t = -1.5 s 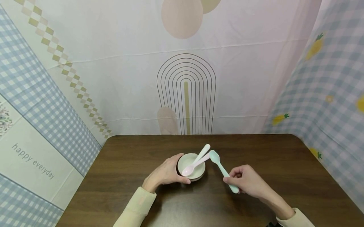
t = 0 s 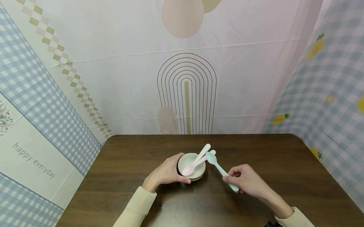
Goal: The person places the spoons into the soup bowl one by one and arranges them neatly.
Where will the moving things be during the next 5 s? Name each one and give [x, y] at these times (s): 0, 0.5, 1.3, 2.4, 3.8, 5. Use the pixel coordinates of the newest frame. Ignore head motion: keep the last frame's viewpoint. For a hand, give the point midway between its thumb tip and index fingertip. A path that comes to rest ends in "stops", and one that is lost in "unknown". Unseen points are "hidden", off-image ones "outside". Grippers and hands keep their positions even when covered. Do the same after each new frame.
mint green plastic spoon: [221, 170] [220, 171] [219, 171] [217, 171] [214, 170] [210, 171]
right hand: [226, 181] [225, 181] [224, 180] [222, 178] [219, 177] [218, 176]

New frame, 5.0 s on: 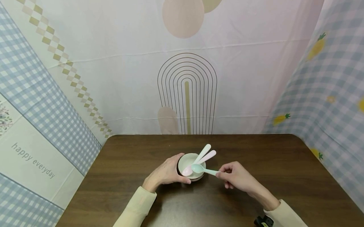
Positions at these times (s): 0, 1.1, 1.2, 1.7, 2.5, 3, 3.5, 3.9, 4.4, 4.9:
mint green plastic spoon: [210, 172] [208, 173] [207, 173] [206, 173] [204, 173] [203, 172] [203, 170] [202, 169] [201, 168] [200, 167]
right hand: [218, 176] [216, 178] [216, 178] [213, 177] [213, 178] [213, 176] [211, 172] [210, 170] [210, 169] [209, 167]

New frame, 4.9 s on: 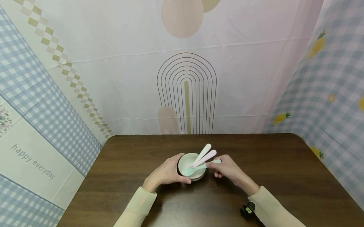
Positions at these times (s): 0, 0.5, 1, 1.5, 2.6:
right hand: [209, 167] [209, 166] [208, 165] [209, 165] [216, 161]

